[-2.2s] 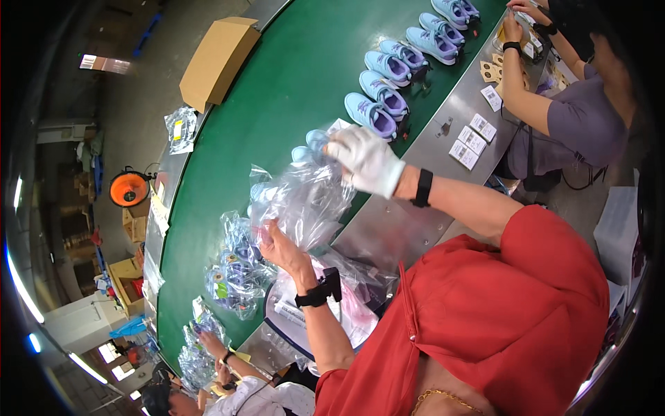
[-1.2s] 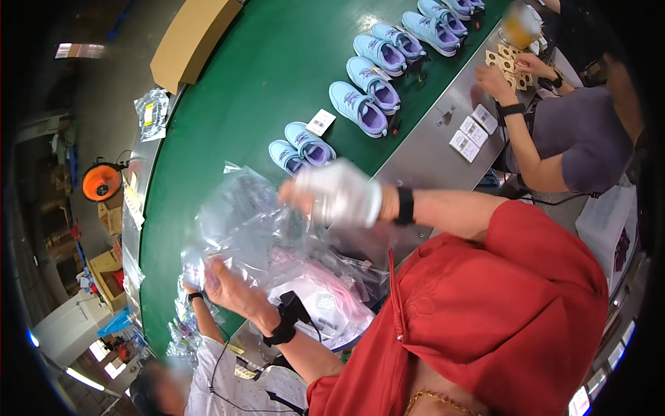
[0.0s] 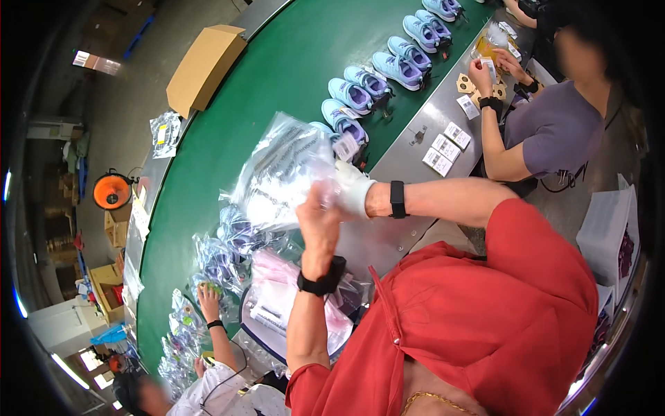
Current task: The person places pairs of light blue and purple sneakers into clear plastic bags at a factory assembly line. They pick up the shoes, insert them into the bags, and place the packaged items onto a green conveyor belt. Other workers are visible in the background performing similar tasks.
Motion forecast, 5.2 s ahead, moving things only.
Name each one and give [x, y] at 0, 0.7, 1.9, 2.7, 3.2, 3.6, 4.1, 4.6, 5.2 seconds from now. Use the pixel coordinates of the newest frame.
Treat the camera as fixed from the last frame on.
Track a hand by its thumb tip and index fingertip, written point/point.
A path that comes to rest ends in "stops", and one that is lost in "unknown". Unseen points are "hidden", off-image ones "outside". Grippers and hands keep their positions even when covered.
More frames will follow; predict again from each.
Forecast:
light blue and purple sneaker pair: [341, 125] [341, 125] [341, 125] [314, 152] [303, 137] [313, 179] [317, 205] [319, 195] [265, 183]
bunch of clear plastic bags: [286, 172] [313, 196] [266, 194] [258, 232] [277, 216] [288, 180] [321, 144] [276, 215] [268, 193]
clear plastic bag: hidden hidden hidden hidden hidden hidden hidden [313, 194] [266, 181]
left hand: [314, 188]/[311, 182] [334, 222]/[332, 209] [245, 224]/[248, 219] [233, 246]/[230, 241] [244, 215]/[248, 213] [305, 184]/[303, 179] [313, 183]/[316, 176] [275, 222]/[277, 222] [281, 214]/[277, 214]
right hand: [328, 211]/[328, 202] [302, 210]/[301, 208] [307, 218]/[294, 201] [316, 204]/[311, 183] [324, 143]/[323, 143] [333, 217]/[334, 205] [327, 240]/[325, 229] [317, 237]/[315, 225] [269, 226]/[262, 220]

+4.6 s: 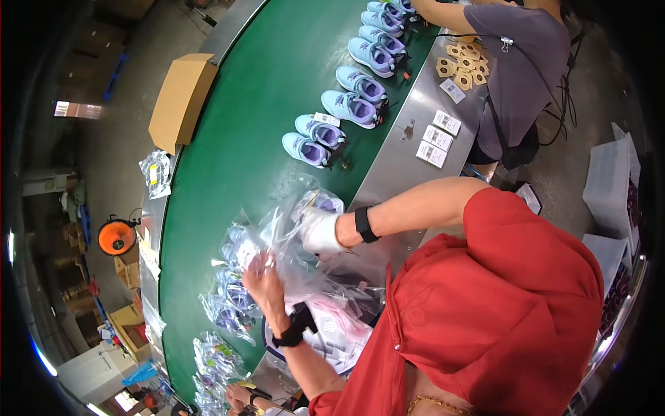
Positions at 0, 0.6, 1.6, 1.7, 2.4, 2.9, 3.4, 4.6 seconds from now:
light blue and purple sneaker pair: [315, 215] [259, 213] [227, 265] stops
light blue and purple sneaker pair: [314, 140] [314, 140] [314, 140] [314, 140] [294, 162] [303, 202] [342, 229] [229, 201]
bunch of clear plastic bags: [275, 244] [263, 224] [322, 228] [311, 226] [293, 232] [267, 227] [299, 216] [275, 227]
clear plastic bag: [310, 213] [260, 210] [228, 265] stops
left hand: [276, 252]/[278, 250] [281, 243]/[276, 243] [355, 247]/[356, 253] [335, 259]/[338, 268] [256, 243]/[263, 249] [261, 221]/[262, 221] [334, 181]/[332, 180] [274, 237]/[268, 234]
right hand: [321, 256]/[318, 245] [273, 254]/[264, 249] [312, 220]/[304, 217] [302, 221]/[295, 214] [311, 198]/[312, 185] [326, 189]/[330, 190] [362, 236]/[353, 231] [227, 193]/[233, 183]

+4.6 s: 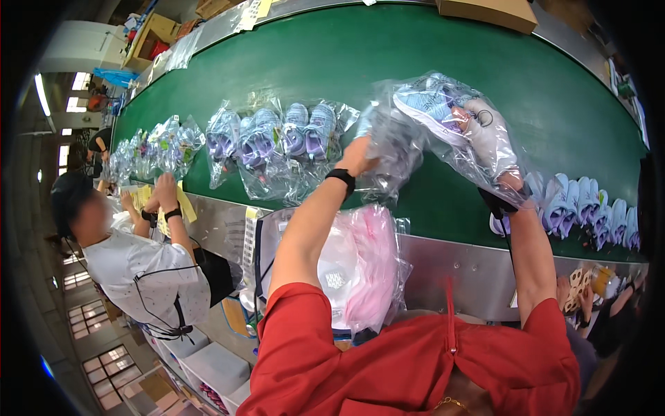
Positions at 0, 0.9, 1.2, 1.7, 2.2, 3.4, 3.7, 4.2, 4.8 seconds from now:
light blue and purple sneaker pair: [434, 109] hidden hidden [378, 159] stops
light blue and purple sneaker pair: [533, 204] [533, 204] [533, 204] [533, 204] [533, 204] [512, 256] [483, 273] [478, 223] [449, 180]
bunch of clear plastic bags: [390, 151] [437, 169] [470, 177] [484, 184] [433, 227] [514, 225] [562, 254] [486, 247] [419, 211]
clear plastic bag: [462, 130] hidden hidden [405, 176] stops
clear plastic bag: hidden hidden hidden hidden hidden hidden hidden [486, 213] [468, 192]
left hand: [379, 154]/[376, 143] [440, 135]/[432, 125] [481, 171]/[483, 167] [500, 238]/[506, 230] [427, 176]/[420, 160] [535, 194]/[538, 188] [538, 290]/[543, 287] [503, 246]/[503, 241] [425, 206]/[428, 195]
right hand: [454, 110]/[457, 108] [501, 180]/[491, 177] [460, 219]/[451, 213] [461, 232]/[463, 219] [432, 259]/[430, 246] [484, 302]/[492, 292] [460, 311]/[468, 295] [441, 236]/[442, 224] [426, 243]/[426, 238]

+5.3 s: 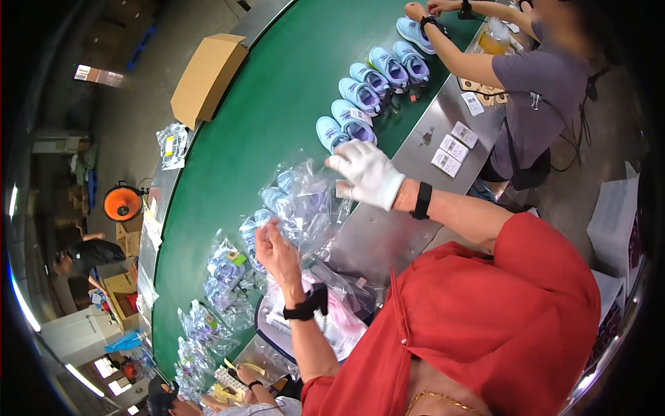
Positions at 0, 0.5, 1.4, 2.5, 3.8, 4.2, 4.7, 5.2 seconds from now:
light blue and purple sneaker pair: [346, 127] [346, 127] [339, 135] [344, 172] [272, 188] stops
bunch of clear plastic bags: [306, 208] [354, 189] [317, 195] [349, 179] [277, 191] stops
left hand: [276, 225]/[278, 220] [352, 231]/[355, 223] [289, 205]/[284, 204] [398, 218]/[398, 212] [331, 281]/[335, 282] [325, 295]/[326, 293] [320, 292]/[321, 289] [319, 293]/[322, 289]
right hand: [342, 187]/[339, 172] [343, 199]/[334, 192] [350, 155]/[346, 149] [367, 208]/[364, 194] [367, 223]/[364, 216] [340, 268]/[337, 261] [321, 299]/[319, 290] [319, 293]/[318, 285]

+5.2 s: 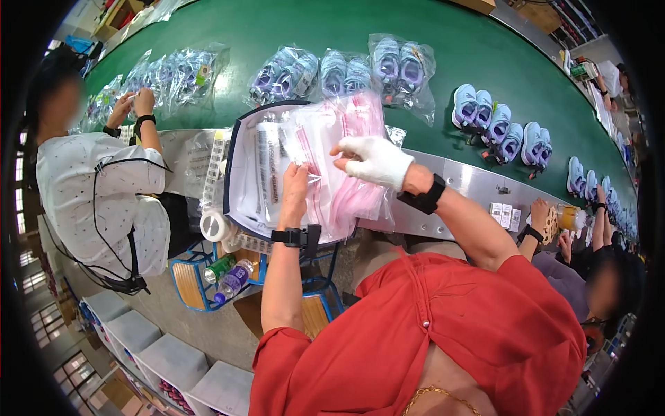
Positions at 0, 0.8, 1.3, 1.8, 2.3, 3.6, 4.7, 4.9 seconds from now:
light blue and purple sneaker pair: [472, 108] [472, 108] [472, 108] [472, 108] [472, 108] [462, 132] [409, 77] [403, 74]
bunch of clear plastic bags: [310, 161] [292, 167] [431, 122] [492, 120] [421, 105] [481, 95] [489, 88] [447, 79]
left hand: [306, 164]/[311, 164] [248, 181]/[253, 181] [431, 88]/[431, 93] [489, 122]/[488, 116] [431, 106]/[426, 89] [464, 107]/[467, 97] [487, 130]/[484, 110] [449, 77]/[439, 75]
right hand: [342, 163]/[341, 156] [358, 156]/[347, 142] [450, 130]/[445, 135] [488, 148]/[491, 137] [417, 151]/[416, 145] [437, 164]/[441, 154] [377, 106]/[378, 101] [386, 124]/[384, 121]

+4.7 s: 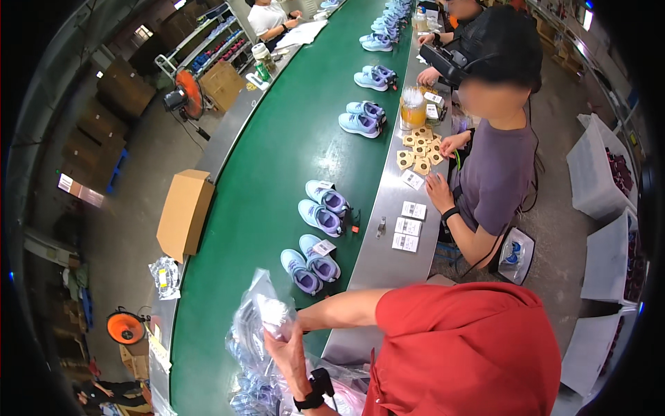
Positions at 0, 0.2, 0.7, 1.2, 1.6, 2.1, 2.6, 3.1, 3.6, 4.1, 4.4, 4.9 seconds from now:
light blue and purple sneaker pair: [265, 328] [263, 330] [249, 328] stops
light blue and purple sneaker pair: [310, 264] [310, 264] [310, 264] [310, 264] [310, 264] [291, 268] [314, 302] [322, 310] [309, 290] [294, 325] [289, 352] [268, 317]
bunch of clear plastic bags: [260, 317] [258, 338] [276, 334] [288, 323] [274, 350] [280, 338] [282, 290] [297, 303] [303, 322] [277, 289] [258, 310] [251, 336]
left hand: [293, 325]/[279, 318] [256, 343]/[256, 340] [254, 353]/[251, 349] [283, 346]/[274, 342] [244, 356]/[239, 355] [251, 353]/[252, 352] [294, 302]/[284, 293] [319, 300]/[314, 294] [338, 338]/[331, 331] [321, 306]/[318, 301] [279, 309]/[269, 301] [287, 328]/[279, 324]
right hand: [286, 354]/[283, 348] [302, 346]/[301, 343] [314, 294]/[314, 290] [310, 316]/[305, 310] [306, 301]/[301, 287] [300, 261]/[305, 264] [336, 314]/[336, 301] [345, 326]/[338, 320] [332, 312]/[332, 306] [322, 330]/[318, 329] [311, 346]/[311, 341] [293, 328]/[293, 322]

